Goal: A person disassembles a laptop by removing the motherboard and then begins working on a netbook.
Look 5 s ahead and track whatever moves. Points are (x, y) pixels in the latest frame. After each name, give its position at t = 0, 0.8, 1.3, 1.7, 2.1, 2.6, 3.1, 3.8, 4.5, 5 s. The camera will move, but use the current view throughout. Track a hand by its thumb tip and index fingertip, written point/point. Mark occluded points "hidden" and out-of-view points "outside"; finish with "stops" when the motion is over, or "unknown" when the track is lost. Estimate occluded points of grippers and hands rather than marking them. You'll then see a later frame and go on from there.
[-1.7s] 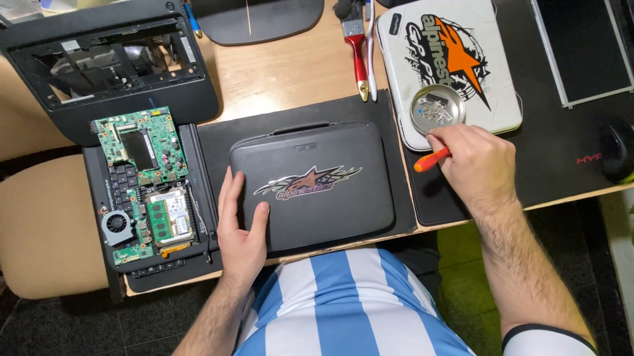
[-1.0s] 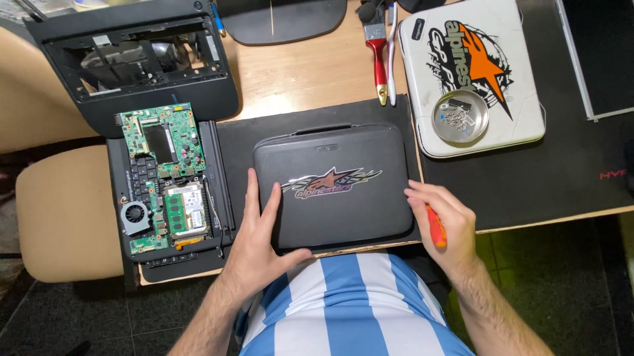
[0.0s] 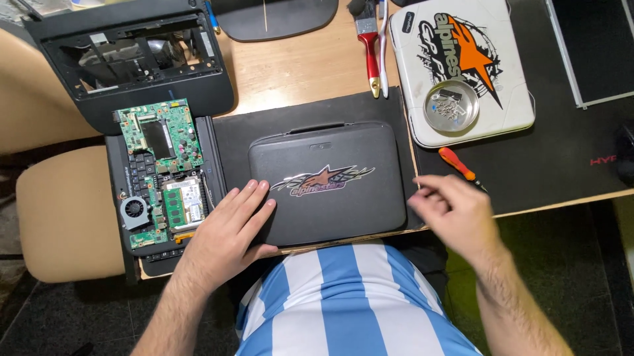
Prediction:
gray and white netbook: (327, 185) (314, 183) (313, 170) (315, 173) (316, 174) (313, 173) (311, 172) (327, 206) (340, 246) (337, 246)
left hand: (280, 248)/(277, 201) (190, 127)/(234, 125) (243, 152)/(230, 127) (255, 176)/(226, 136) (253, 172)/(222, 134) (219, 82)/(223, 69) (220, 119)/(228, 101) (250, 201)/(246, 170) (260, 241)/(255, 209) (259, 237)/(255, 206)
right hand: (415, 200)/(416, 182) (394, 223)/(394, 212) (381, 176)/(406, 132) (371, 154)/(389, 118) (377, 150)/(388, 116) (382, 58)/(381, 48) (393, 80)/(381, 62) (390, 155)/(383, 130) (414, 204)/(406, 185) (403, 202)/(396, 196)

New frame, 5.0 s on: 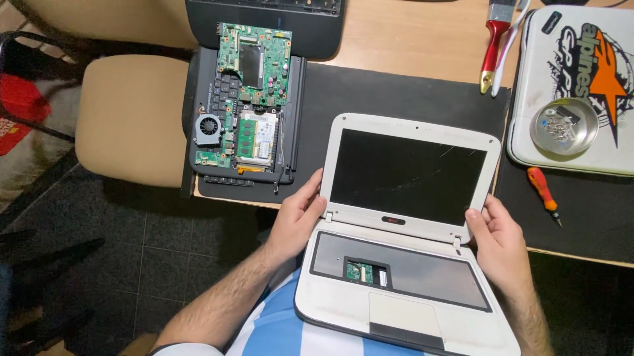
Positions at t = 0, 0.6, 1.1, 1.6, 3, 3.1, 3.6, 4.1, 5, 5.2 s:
gray and white netbook: (392, 231) (393, 229) (395, 228) (397, 219) (404, 166) stops
left hand: (323, 197)/(324, 166) (320, 191)/(325, 163) (320, 244)/(319, 230) (319, 232)/(319, 224) (352, 176)/(341, 151) (365, 182)/(367, 166) (385, 191)/(383, 184) (391, 210)/(379, 183) (381, 224)/(379, 188) (378, 221)/(379, 199)
right hand: (471, 212)/(464, 203) (470, 209)/(461, 197) (473, 219)/(489, 180) (472, 266)/(460, 235) (457, 180)/(485, 145) (454, 180)/(485, 145) (446, 182)/(479, 146) (454, 181)/(477, 146) (412, 233)/(435, 205) (415, 231)/(435, 217)

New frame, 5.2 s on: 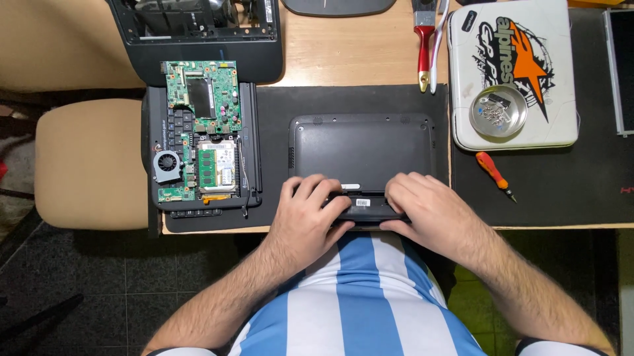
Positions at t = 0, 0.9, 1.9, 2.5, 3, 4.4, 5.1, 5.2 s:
black netbook battery: (365, 215) (360, 74) (351, 89) (351, 89) (349, 88) outside hidden hidden
wooden toothpick: hidden outside outside (327, 25) hidden hidden (352, 23) (352, 23)
left hand: (348, 224)/(345, 203) (342, 188)/(330, 166) (333, 182)/(326, 174) (333, 181)/(325, 179) (333, 179)/(326, 180) (335, 180)/(329, 180) (338, 184)/(333, 180) (339, 184)/(333, 179)
right hand: (386, 228)/(400, 211) (366, 99)/(366, 55) (323, 18)/outside (335, 23)/(345, 24) (359, 103)/(340, 71) (307, 17)/outside (486, 169)/(471, 184) (479, 173)/(496, 161)

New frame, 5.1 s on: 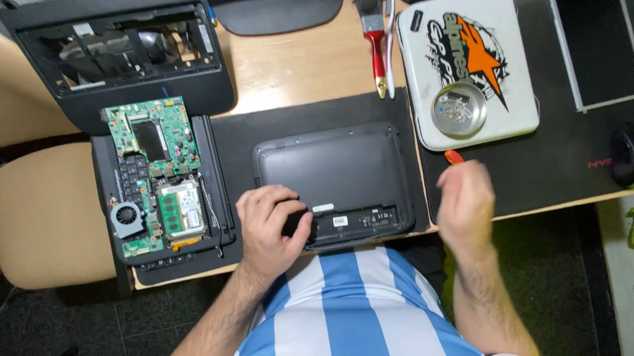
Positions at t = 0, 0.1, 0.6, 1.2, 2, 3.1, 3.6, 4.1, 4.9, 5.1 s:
red-orange screwdriver: (454, 158) (462, 165) (452, 196) (418, 208) (416, 215) (414, 206) (416, 210) (409, 210) (423, 206) (416, 208)
left hand: (310, 211)/(304, 208) (311, 211)/(304, 206) (333, 248)/(307, 202) stops
right hand: (454, 171)/(443, 186) (450, 172)/(464, 158) (451, 199)/(453, 184) (404, 205)/(434, 195) (430, 218)/(429, 191) (433, 201)/(405, 192) (428, 216)/(413, 189) (399, 213)/(402, 196) (432, 210)/(420, 193) (416, 211)/(411, 195)

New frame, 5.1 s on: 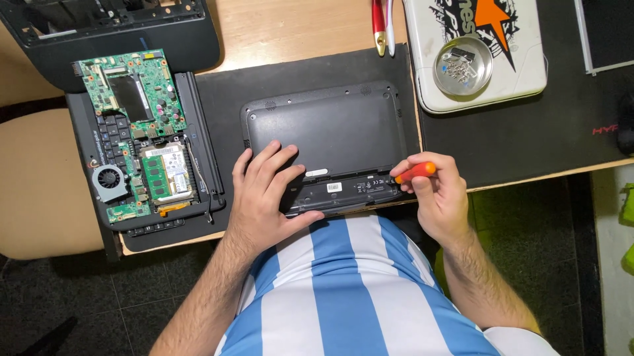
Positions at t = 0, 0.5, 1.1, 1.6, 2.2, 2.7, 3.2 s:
red-orange screwdriver: (415, 172) (416, 175) (416, 174) (427, 169) (524, 76) (522, 111) (335, 177)
left hand: (325, 215)/(304, 169) (325, 214)/(304, 169) (325, 214)/(304, 170) (325, 214)/(304, 170) (325, 215)/(303, 171) (321, 212)/(302, 172) (310, 214)/(274, 168)
right hand: (415, 176)/(410, 160) (417, 181)/(412, 161) (417, 179)/(412, 160) (439, 175)/(429, 154) (486, 61)/(495, 66) (492, 99)/(478, 104) (331, 189)/(338, 163)

